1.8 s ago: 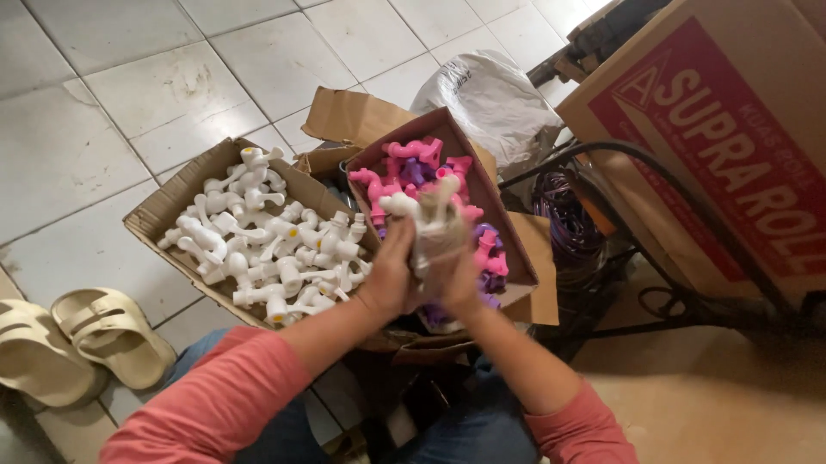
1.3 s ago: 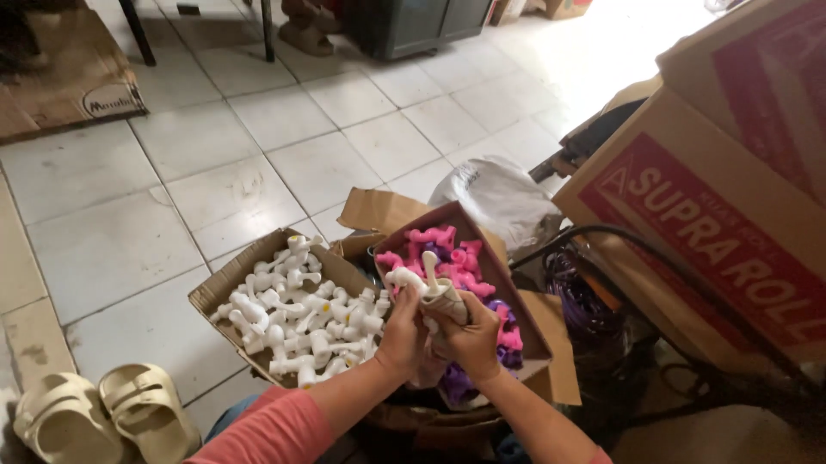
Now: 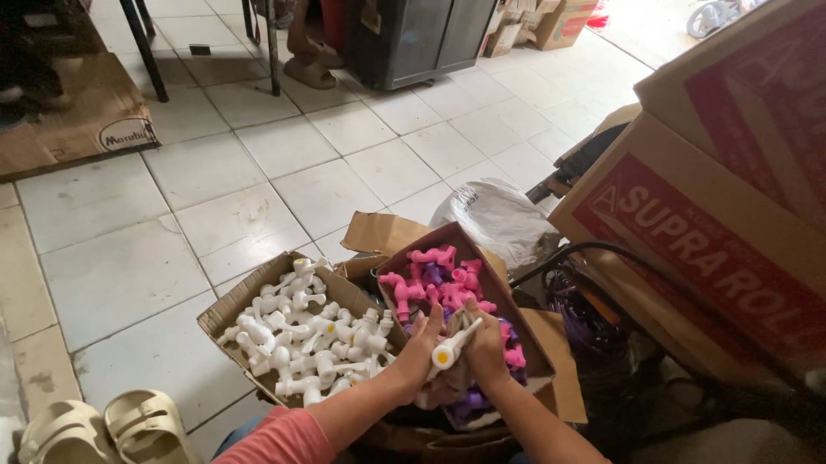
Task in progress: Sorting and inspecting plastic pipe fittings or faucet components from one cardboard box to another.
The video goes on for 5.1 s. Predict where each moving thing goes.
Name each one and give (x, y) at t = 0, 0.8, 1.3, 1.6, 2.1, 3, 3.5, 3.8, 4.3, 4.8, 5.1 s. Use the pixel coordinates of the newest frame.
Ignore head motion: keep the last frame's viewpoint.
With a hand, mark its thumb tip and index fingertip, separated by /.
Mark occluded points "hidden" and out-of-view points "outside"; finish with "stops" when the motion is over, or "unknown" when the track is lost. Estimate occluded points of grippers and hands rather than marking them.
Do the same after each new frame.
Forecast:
beige and pink cloth rag: (454, 361) (478, 328) (462, 341) (421, 346) (414, 354) (456, 340) (444, 353) (438, 357) (440, 361) (445, 349) (436, 363)
white plastic faucet: (449, 348) (435, 334) (435, 328) (426, 311) (418, 314) (367, 296) (301, 275) (306, 273) hidden hidden hidden
white plastic faucet: (303, 273) (303, 273) (303, 273) (303, 273) (303, 273) (303, 273) hidden hidden hidden (363, 280) (441, 309)
left hand: (434, 304)/(428, 316) (420, 294)/(435, 319) (421, 304)/(441, 327) (420, 304)/(438, 317) (401, 297)/(439, 322) (376, 279)/(365, 292) (304, 281)/(287, 278) (319, 279)/(304, 263) (320, 281)/(316, 269) (359, 276)/(360, 276) (442, 324)/(441, 314)
right hand: (467, 302)/(463, 335) (514, 286)/(496, 289) (492, 305)/(495, 304) (426, 349)/(409, 326) (419, 354)/(405, 344) (500, 309)/(495, 303) (475, 313)/(461, 309) (455, 320)/(442, 315) (451, 327)/(440, 321) (467, 311)/(457, 307) (425, 329)/(429, 331)

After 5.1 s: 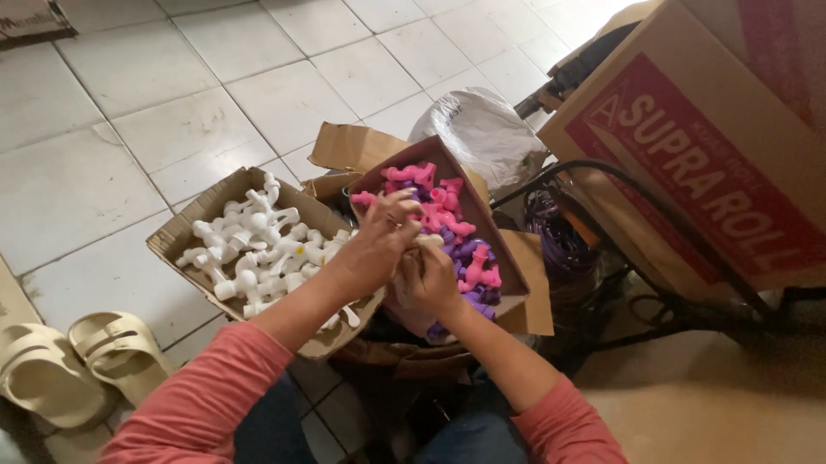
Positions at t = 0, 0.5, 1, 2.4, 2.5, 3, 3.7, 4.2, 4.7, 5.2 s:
beige and pink cloth rag: (410, 286) (419, 287) (435, 262) (412, 270) (405, 263) (417, 270) (393, 264) (395, 283) (390, 276) (405, 286)
white plastic faucet: (416, 232) (411, 229) (400, 226) (416, 296) (412, 287) (403, 284) (380, 254) (372, 255) (359, 232) (319, 203)
left hand: (417, 247)/(416, 237) (394, 236)/(404, 238) (383, 217)/(385, 207) (403, 245)/(432, 284) (393, 245)/(427, 281) (405, 242)/(420, 298) (373, 220)/(416, 246) (377, 208)/(440, 229) (370, 200)/(402, 227) (312, 176)/(325, 197)
right hand: (399, 252)/(404, 255) (430, 232)/(428, 244) (457, 250)/(462, 245) (417, 268)/(409, 264) (418, 264)/(399, 258) (411, 262)/(407, 254) (393, 280)/(388, 241) (416, 261)/(405, 255) (391, 268)/(390, 261) (417, 265)/(409, 259)

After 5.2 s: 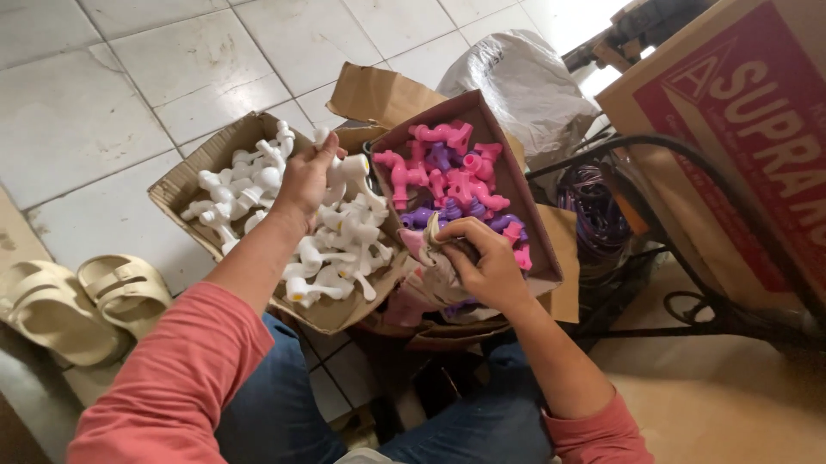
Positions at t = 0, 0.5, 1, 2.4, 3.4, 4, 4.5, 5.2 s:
beige and pink cloth rag: (429, 268) (423, 275) (425, 276) (441, 273) (511, 257) (470, 262) (497, 242) (517, 237)
white plastic faucet: (338, 168) (210, 187) hidden hidden hidden hidden hidden hidden
white plastic faucet: hidden hidden hidden (444, 231) (442, 200) (462, 225) (449, 217) (448, 232)
left hand: (331, 132)/(344, 156) (228, 174)/(213, 175) (255, 165)/(225, 167) (463, 252)/(448, 208) (426, 187)/(439, 189) (468, 235)/(453, 209) (435, 216)/(431, 191) (428, 187)/(457, 215)
right hand: (444, 246)/(436, 239) (437, 251)/(427, 247) (430, 257)/(421, 251) (445, 238)/(459, 238) (613, 219)/(619, 194) (459, 224)/(485, 193) (534, 227)/(552, 209) (604, 205)/(569, 180)

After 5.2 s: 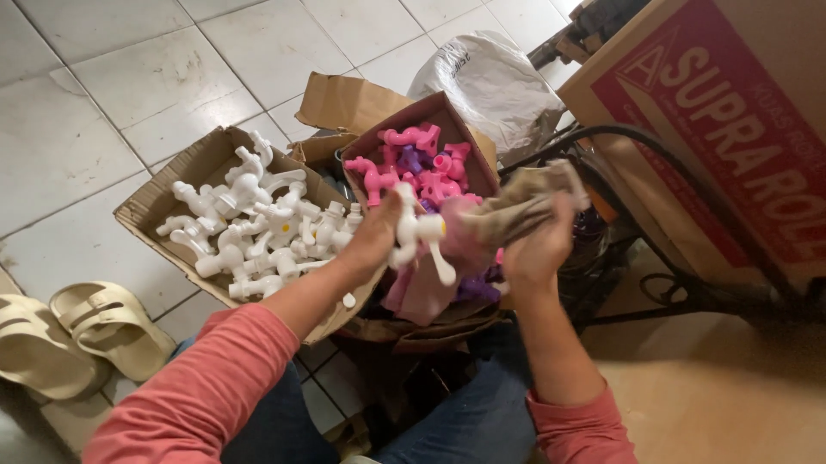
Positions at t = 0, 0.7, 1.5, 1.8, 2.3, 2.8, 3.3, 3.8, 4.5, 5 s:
beige and pink cloth rag: (484, 232) (475, 241) (427, 253) (485, 241) (452, 237) (402, 245) (396, 286) (413, 252) (383, 264) (388, 267)
white plastic faucet: (417, 232) (425, 271) (416, 289) (429, 279) (421, 264) (407, 267) (409, 236) (386, 206) (394, 166) (198, 146)
left hand: (393, 189)/(426, 215) (412, 209)/(447, 248) (438, 238)/(437, 261) (437, 228)/(443, 272) (425, 216)/(442, 248) (405, 213)/(431, 242) (397, 191)/(411, 225) (370, 179)/(404, 197) (370, 157)/(387, 165) (175, 142)/(163, 153)
right hand: (563, 194)/(530, 172) (518, 239)/(478, 228) (437, 308)/(415, 267) (533, 212)/(523, 200) (469, 194)/(461, 202) (385, 292)/(385, 278) (426, 287)/(415, 271) (417, 243)/(438, 230) (362, 258)/(360, 232) (403, 251)/(372, 246)

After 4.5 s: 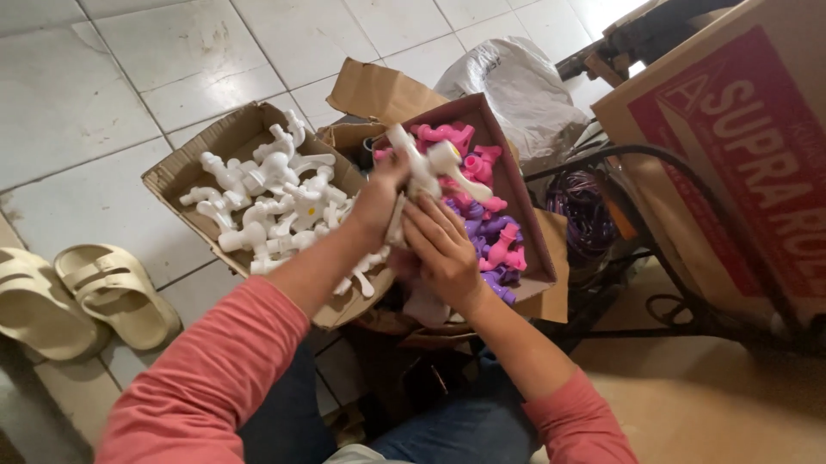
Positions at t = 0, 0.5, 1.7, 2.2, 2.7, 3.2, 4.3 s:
beige and pink cloth rag: (416, 258) (419, 261) (423, 263) (424, 261) (426, 278) (439, 256) (514, 339)
white plastic faucet: (429, 162) (226, 118) (228, 156) stops
white plastic faucet: hidden hidden hidden (310, 218) (405, 263) (422, 233) (308, 170)
left hand: (405, 150)/(419, 160) (203, 111)/(188, 121) (315, 253)/(312, 230) (301, 213)/(303, 215) (409, 250)/(402, 224) (430, 220)/(440, 214) (348, 269)/(346, 246)
right hand: (396, 250)/(395, 223) (437, 247)/(405, 239) (438, 246)/(411, 238) (453, 245)/(422, 228) (424, 228)/(414, 235) (482, 201)/(472, 188) (594, 362)/(560, 367)

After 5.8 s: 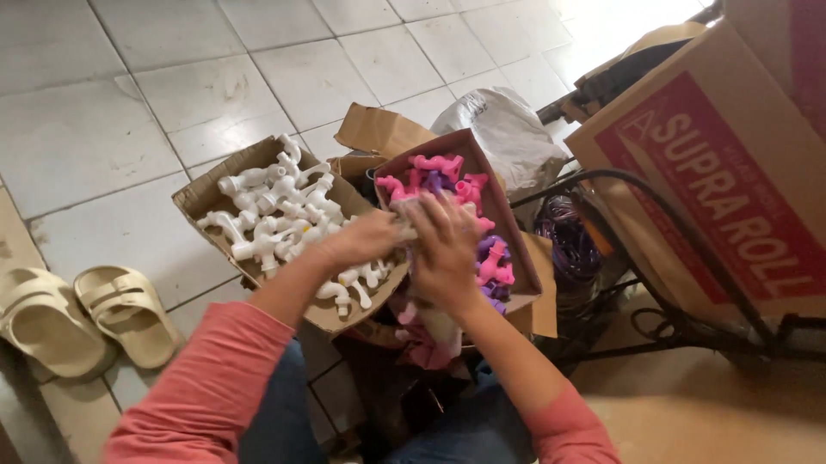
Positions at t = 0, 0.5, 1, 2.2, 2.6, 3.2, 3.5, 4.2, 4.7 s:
beige and pink cloth rag: (429, 303) (447, 274) (434, 298) (441, 293) (446, 286) (466, 267) (430, 270) (441, 270) (442, 278)
white plastic faucet: (405, 222) (430, 185) (442, 228) (438, 247) (438, 241) (441, 215) (437, 205) (418, 211) (435, 222)
left hand: (399, 226)/(402, 245) (411, 203)/(422, 195) (444, 253)/(437, 242) (444, 266)/(448, 249) (424, 205)/(453, 225) (426, 199)/(449, 202) (423, 187)/(459, 200) (412, 202)/(430, 214) (427, 202)/(439, 203)
right hand: (456, 224)/(452, 206) (498, 223)/(476, 225) (464, 214)/(458, 235) (442, 253)/(434, 236) (446, 241)/(440, 237) (546, 242)/(552, 225) (425, 251)/(416, 239) (461, 235)/(461, 222) (476, 209)/(485, 208)

